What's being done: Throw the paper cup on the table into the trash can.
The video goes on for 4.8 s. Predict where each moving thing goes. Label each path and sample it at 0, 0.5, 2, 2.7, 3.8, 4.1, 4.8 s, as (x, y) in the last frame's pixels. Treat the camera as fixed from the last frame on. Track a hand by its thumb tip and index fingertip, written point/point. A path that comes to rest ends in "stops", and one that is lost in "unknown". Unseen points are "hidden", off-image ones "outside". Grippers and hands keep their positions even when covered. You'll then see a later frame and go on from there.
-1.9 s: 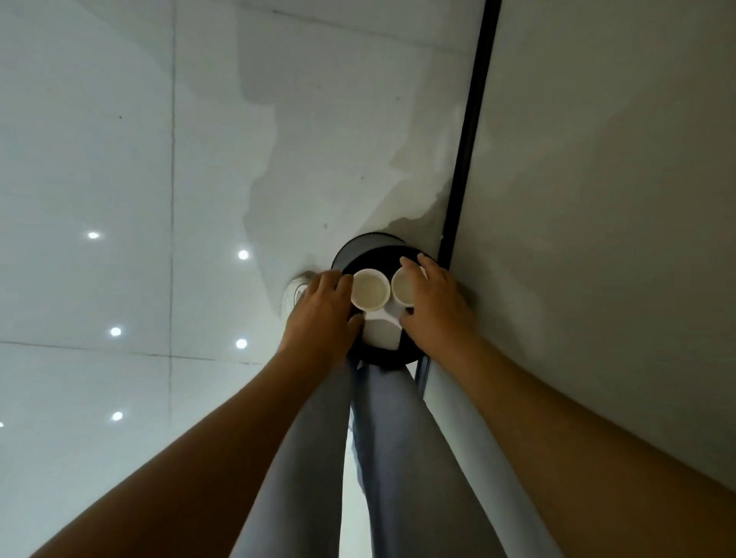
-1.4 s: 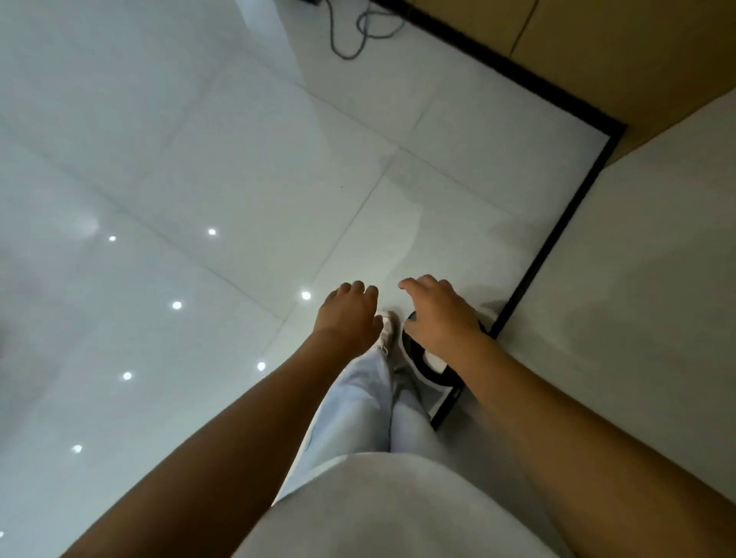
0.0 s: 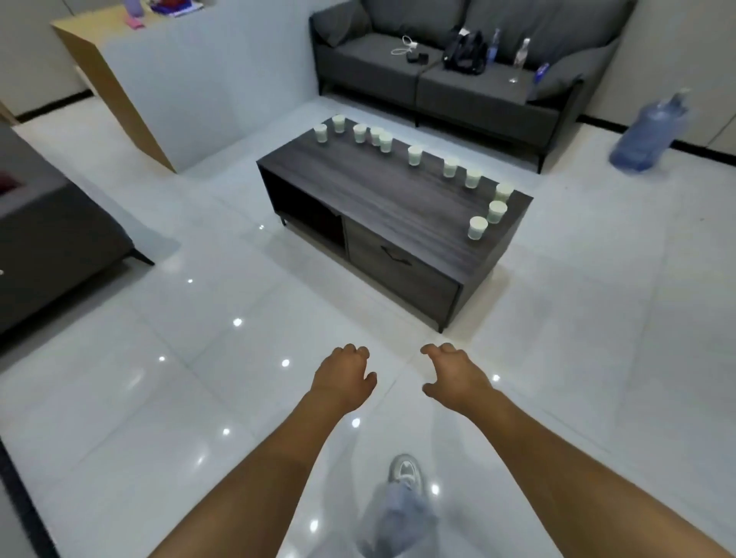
left hand: (373, 367)/(364, 351) (306, 242)/(299, 238) (199, 89)/(199, 92) (240, 56)/(244, 59) (313, 63)/(319, 68) (328, 80)/(336, 86) (329, 115)/(340, 123)
right hand: (428, 382)/(424, 345) (344, 251)/(341, 231) (224, 90)/(229, 88) (254, 64)/(263, 64) (301, 77)/(308, 85) (316, 94)/(323, 103) (321, 119)/(330, 127)

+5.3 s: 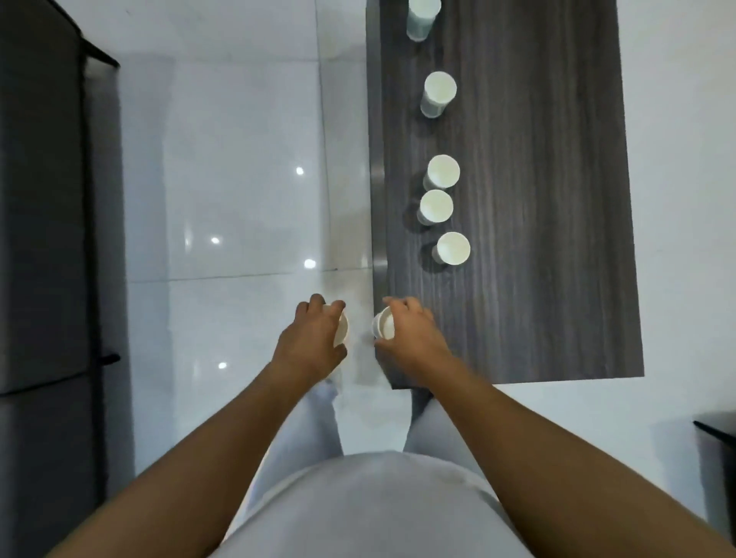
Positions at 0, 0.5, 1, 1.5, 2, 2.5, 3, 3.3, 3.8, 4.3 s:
white paper cup: (339, 327) (169, 242) outside outside outside outside outside outside outside outside
white paper cup: (385, 324) (265, 231) outside outside outside outside outside outside outside outside
left hand: (345, 343)/(342, 300) (160, 264)/(157, 205) outside outside outside outside outside outside outside outside
right hand: (373, 338)/(385, 297) (234, 252)/(254, 190) outside outside outside outside outside outside outside outside

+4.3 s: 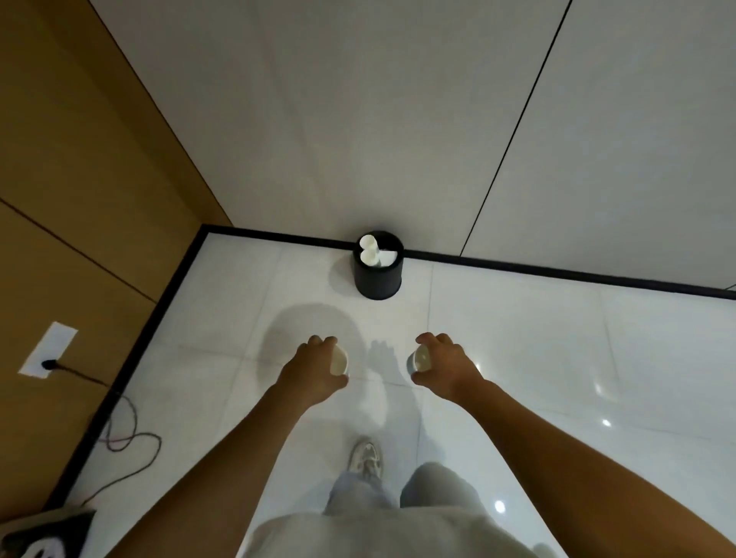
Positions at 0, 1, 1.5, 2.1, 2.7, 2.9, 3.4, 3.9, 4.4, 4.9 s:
white paper cup: (338, 361) (350, 207) (352, 205) (368, 245) (377, 258) stops
white paper cup: (419, 361) (384, 174) (366, 173) (365, 227) (371, 245) stops
left hand: (353, 374)/(335, 336) (360, 195)/(337, 194) (358, 191)/(336, 198) (370, 233)/(353, 244) (382, 252)/(362, 257) (378, 248)/(360, 256) (383, 230)/(372, 242) (506, 292)/(505, 305) (714, 477)/(721, 498) outside
right hand: (413, 376)/(418, 339) (383, 181)/(377, 166) (369, 177)/(357, 169) (370, 230)/(356, 227) (378, 246)/(359, 247) (377, 240)/(359, 241) (380, 219)/(362, 225) (469, 282)/(454, 305) (670, 478)/(676, 530) outside

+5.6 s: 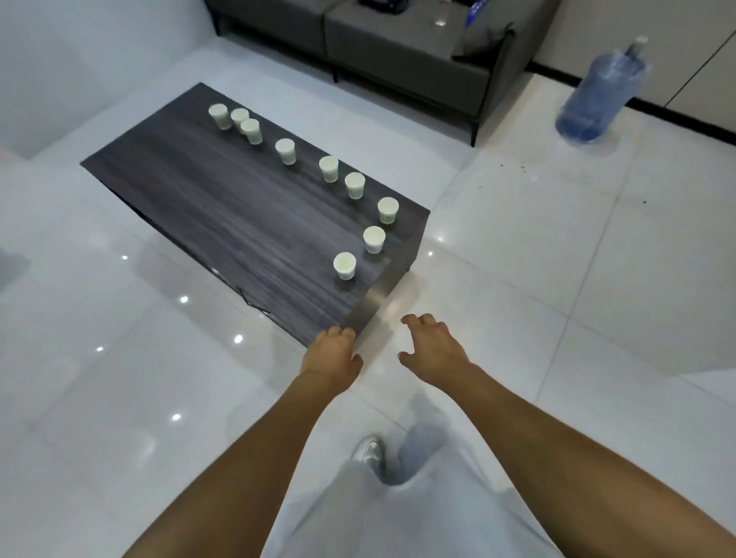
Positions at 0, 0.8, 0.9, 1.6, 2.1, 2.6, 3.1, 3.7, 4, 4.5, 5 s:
white paper cup: (345, 266) (345, 266) (345, 266) (346, 262) (343, 256) (335, 301) outside outside outside hidden hidden
white paper cup: (374, 239) (374, 239) (374, 239) (372, 242) (360, 233) (335, 264) (380, 527) outside outside hidden hidden
left hand: (358, 351)/(350, 333) (354, 237)/(343, 236) (352, 239)/(343, 239) (357, 266)/(346, 252) (351, 254)/(334, 247) (343, 294)/(317, 297) outside outside outside unknown
right hand: (401, 349)/(406, 316) (385, 214)/(382, 202) (381, 213)/(379, 202) (375, 245)/(361, 234) (364, 234)/(347, 227) (342, 264)/(314, 261) (396, 519)/(355, 551) outside outside unknown

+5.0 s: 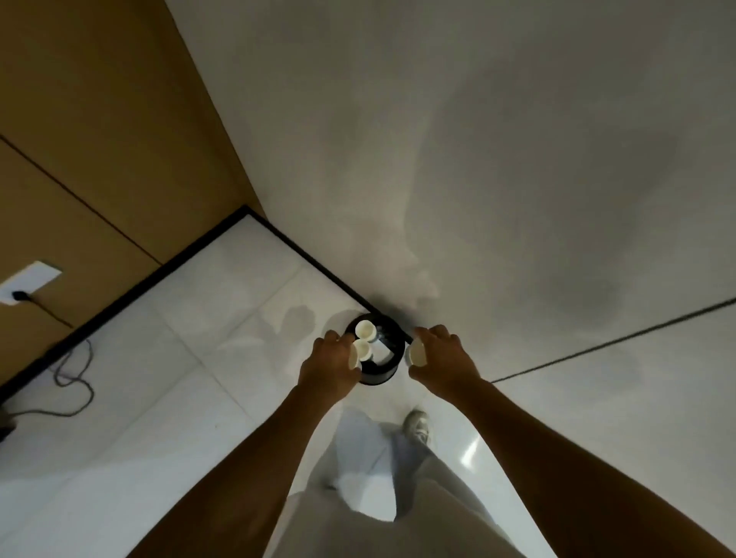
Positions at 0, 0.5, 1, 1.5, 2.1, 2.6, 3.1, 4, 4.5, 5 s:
white paper cup: (353, 357) (345, 335) (347, 323) (352, 341) (365, 348) stops
white paper cup: (415, 354) (389, 291) (374, 292) (362, 316) (365, 333) stops
left hand: (361, 366)/(352, 335) (356, 336)/(335, 319) (354, 319)/(331, 312) (359, 338)/(340, 334) (373, 346)/(354, 337) (345, 364)/(326, 362) (317, 528)/(304, 535) outside unknown
right hand: (411, 366)/(415, 327) (393, 301)/(379, 273) (379, 299)/(363, 281) (365, 324)/(353, 309) (371, 339)/(353, 330) (359, 338)/(341, 332) (310, 463)/(278, 479) outside unknown

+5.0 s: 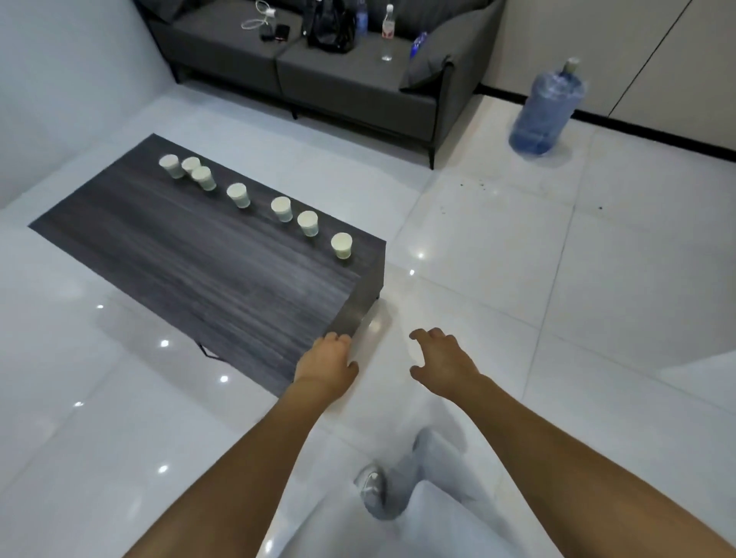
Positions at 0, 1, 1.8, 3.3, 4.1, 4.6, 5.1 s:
white paper cup: (342, 245) (342, 245) (342, 245) (437, 440) outside hidden hidden
white paper cup: (308, 223) (308, 223) (308, 223) (368, 412) outside hidden hidden
left hand: (356, 356)/(347, 341) (338, 185)/(328, 190) (328, 203)/(320, 213) (443, 427)/(425, 466) outside unknown
right hand: (415, 365)/(413, 332) (364, 160)/(350, 150) (315, 176)/(297, 181) (381, 404)/(352, 434) outside unknown

